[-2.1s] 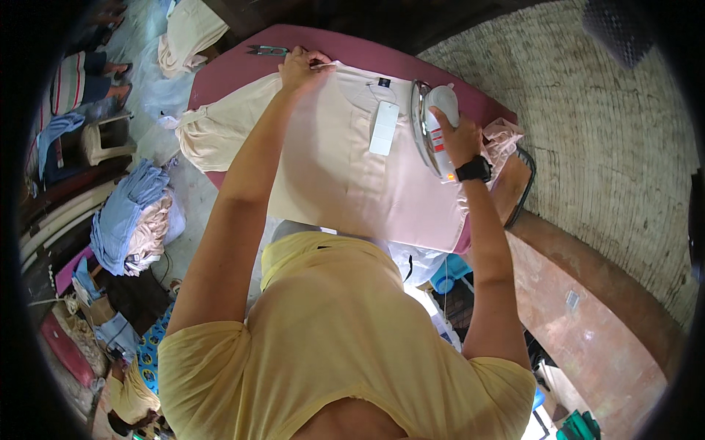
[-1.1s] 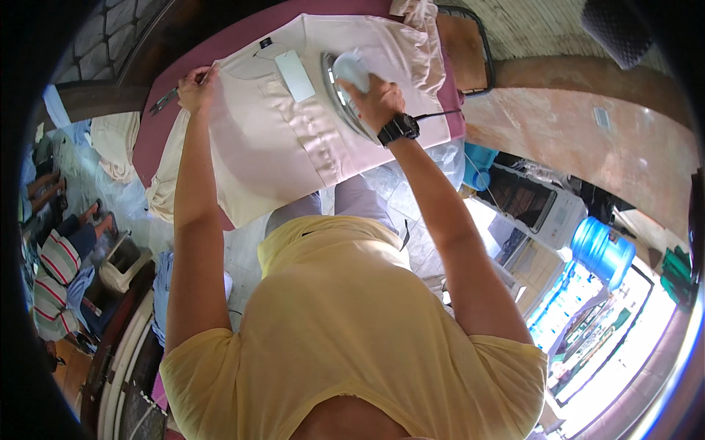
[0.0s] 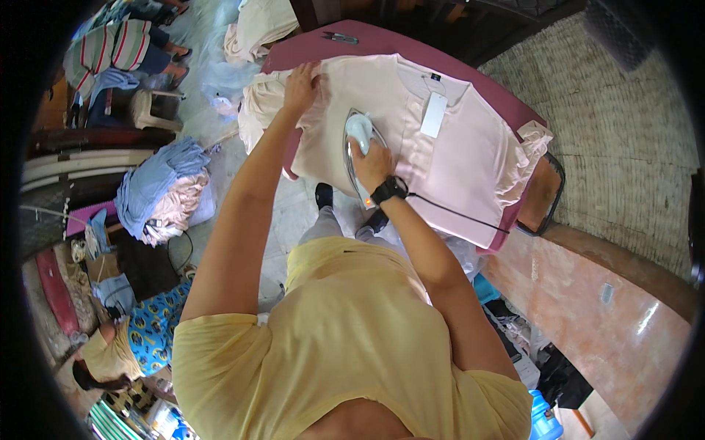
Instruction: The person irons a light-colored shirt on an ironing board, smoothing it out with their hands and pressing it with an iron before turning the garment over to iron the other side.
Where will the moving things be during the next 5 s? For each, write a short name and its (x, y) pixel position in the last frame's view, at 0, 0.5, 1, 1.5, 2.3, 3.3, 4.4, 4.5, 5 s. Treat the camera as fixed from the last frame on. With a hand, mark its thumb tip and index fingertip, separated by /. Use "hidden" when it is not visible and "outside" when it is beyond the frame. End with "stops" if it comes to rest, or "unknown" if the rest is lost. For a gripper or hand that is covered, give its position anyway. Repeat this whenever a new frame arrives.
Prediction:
white and light blue clothes iron: (363, 152) (363, 92) (375, 103) (380, 90) (389, 103) (373, 106) (304, 160) (301, 160) (399, 208)
pale pink shirt with tag: (402, 143) (405, 152) (412, 150) (408, 152) (386, 150) (402, 149) stops
left hand: (320, 76)/(319, 62) (350, 54)/(348, 52) (363, 61)/(361, 61) (363, 65)/(355, 59) (392, 59)/(389, 51) (372, 48)/(377, 41) (261, 108)/(261, 111) (247, 102)/(249, 106) (341, 121)/(343, 101)
right hand: (349, 140)/(369, 148) (357, 75)/(377, 84) (376, 85)/(391, 106) (382, 67)/(393, 86) (394, 85)/(407, 100) (372, 91)/(385, 107) (284, 171)/(306, 168) (277, 170)/(298, 166) (386, 209)/(400, 211)

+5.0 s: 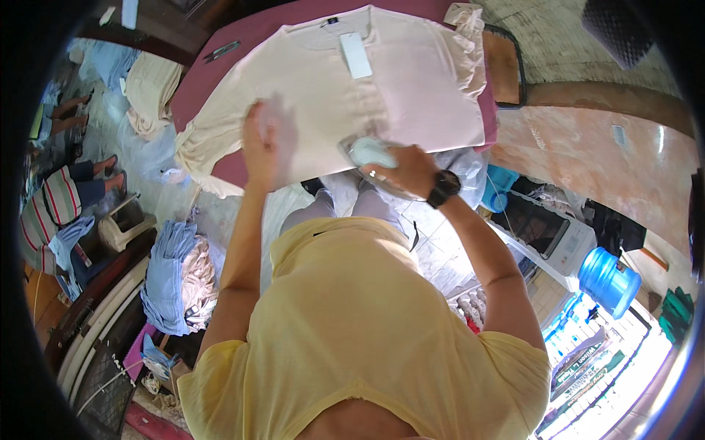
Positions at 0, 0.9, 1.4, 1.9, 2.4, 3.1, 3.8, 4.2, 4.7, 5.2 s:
white and light blue clothes iron: (380, 162) (472, 115) (520, 81) stops
pale pink shirt with tag: (342, 104) (342, 104) (350, 101) (345, 101) (347, 101) (296, 119) (328, 94) (351, 86) (358, 80) (370, 49)
left hand: (274, 120)/(264, 102) (349, 127)/(340, 104) (249, 152)/(228, 154) (220, 104)/(206, 97) (202, 112)/(197, 107) (332, 59)/(343, 46) (335, 22)/(335, 19) (354, 27)/(353, 24) (387, 48)/(394, 36) (416, 70)/(423, 42)
right hand: (369, 171)/(384, 162) (463, 126)/(472, 117) (518, 55)/(526, 69) (505, 75)/(526, 71) (466, 136)/(472, 137) (449, 48)/(468, 39) (484, 41)/(498, 41) (442, 47)/(449, 39) (432, 28)/(438, 26) (450, 34)/(463, 27)

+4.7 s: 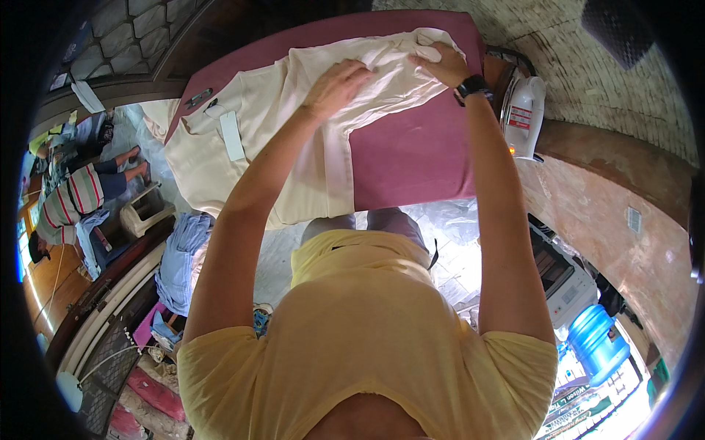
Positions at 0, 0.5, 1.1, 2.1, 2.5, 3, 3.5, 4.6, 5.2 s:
white and light blue clothes iron: (523, 117) (523, 117) (523, 117) (522, 114) (493, 93) (386, 63) (313, 54) (330, 105) (303, 65)
pale pink shirt with tag: (300, 148) (289, 132) (303, 118) (303, 118) (290, 138) (280, 139) (272, 139) (274, 148) (289, 139)
left hand: (359, 84)/(367, 69) (391, 110)/(398, 76) (388, 84)/(394, 59) (424, 106)/(435, 89) (306, 57)/(293, 45) (290, 57)/(280, 59) (279, 61)/(272, 63) (278, 69)/(270, 64) (272, 51)/(275, 56)
right hand: (415, 53)/(426, 48) (435, 61)/(455, 49) (394, 91)/(424, 65) (525, 101)/(541, 106) (492, 80)/(504, 68) (365, 65)/(390, 53) (294, 49)/(326, 37) (324, 109)/(346, 90) (284, 58)/(310, 55)

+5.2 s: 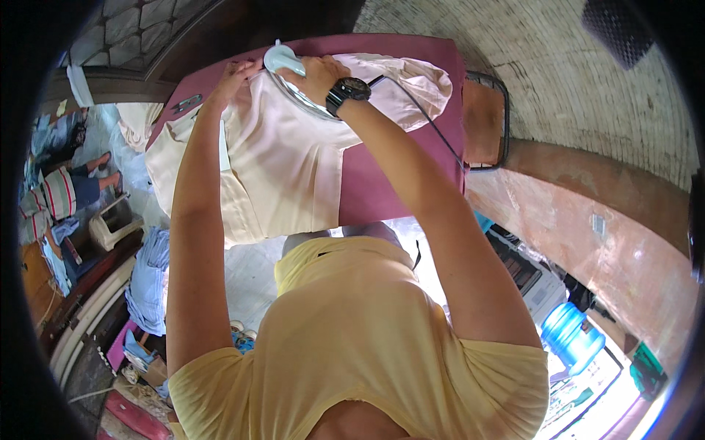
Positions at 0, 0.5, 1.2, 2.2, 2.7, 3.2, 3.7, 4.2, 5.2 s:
white and light blue clothes iron: (297, 82) (371, 90) (323, 84) (347, 119) (383, 101) (317, 110) (414, 120) (492, 130) (480, 171)
pale pink shirt with tag: (281, 156) (272, 153) (271, 154) (271, 155) (275, 155) (272, 157) (273, 152) (262, 177) (190, 399)
left hand: (261, 64)/(262, 70) (262, 77)/(259, 78) (255, 69)/(254, 69) (248, 55)/(255, 63) (243, 53)/(253, 63) (235, 57)/(247, 68) (259, 83)/(252, 74) (249, 167)/(245, 175) outside
right hand: (281, 74)/(303, 73) (354, 88)/(373, 67) (306, 74)/(326, 72) (350, 122)/(369, 113) (389, 97)/(400, 86) (306, 111)/(325, 101) (417, 91)/(422, 96) (502, 97)/(505, 112) (206, 307)/(185, 299)

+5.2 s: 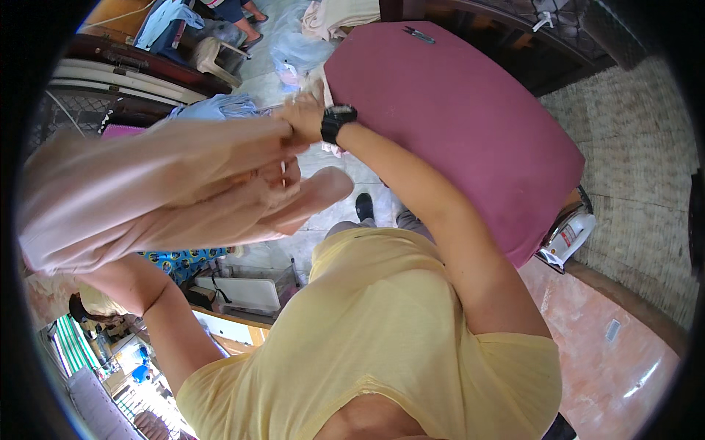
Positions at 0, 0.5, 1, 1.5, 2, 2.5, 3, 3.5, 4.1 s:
pale pink shirt with tag: (165, 187) (248, 147) outside (438, 111) (449, 110) (441, 135) (437, 126) (449, 126) (446, 111)
left hand: (64, 185)/(64, 154) (97, 79)/(98, 63) (92, 87)/(86, 93) (331, 178)/(333, 169) (429, 173)/(441, 164) (473, 117)/(480, 111) (487, 103)/(485, 102) (513, 111)/(517, 102) (505, 153)/(517, 148)
right hand: (289, 145)/(282, 121) (431, 169)/(437, 154) (578, 26)/(586, 13) (552, 160)/(553, 142) (554, 157)/(556, 153) (527, 171)/(537, 164) (481, 169)/(492, 161) (511, 166)/(521, 174) (514, 163)/(522, 163)

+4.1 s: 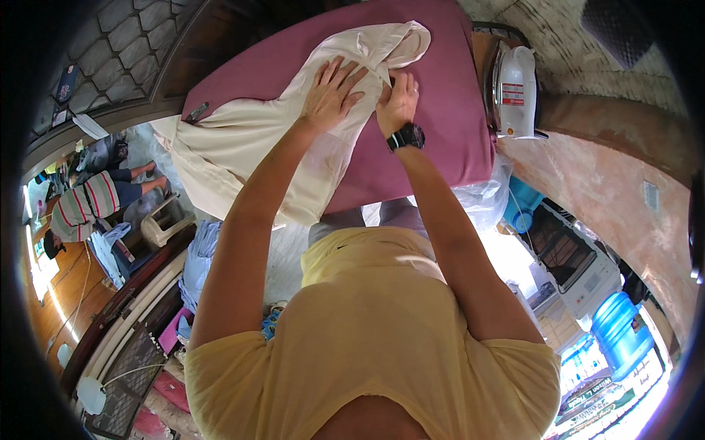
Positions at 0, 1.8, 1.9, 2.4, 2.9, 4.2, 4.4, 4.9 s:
white and light blue clothes iron: (514, 92) (514, 92) (514, 92) (473, 98) (322, 131) (316, 139) (322, 88) (294, 92)
pale pink shirt with tag: (281, 137) (281, 137) (281, 137) (281, 137) (291, 150) (285, 147) (273, 151) (271, 154)
left hand: (360, 94)/(365, 74) (363, 138)/(372, 103) (366, 138)/(374, 101) (290, 50)/(293, 40) (347, 32)/(343, 23) (335, 41)/(328, 28) (309, 29)/(307, 25) (279, 88)/(276, 83)
right hand: (379, 89)/(386, 80) (419, 117)/(447, 108) (499, 75)/(533, 82) (462, 65)/(476, 74) (309, 122)/(335, 126) (310, 120)/(331, 123) (313, 69)/(333, 74) (280, 73)/(310, 78)

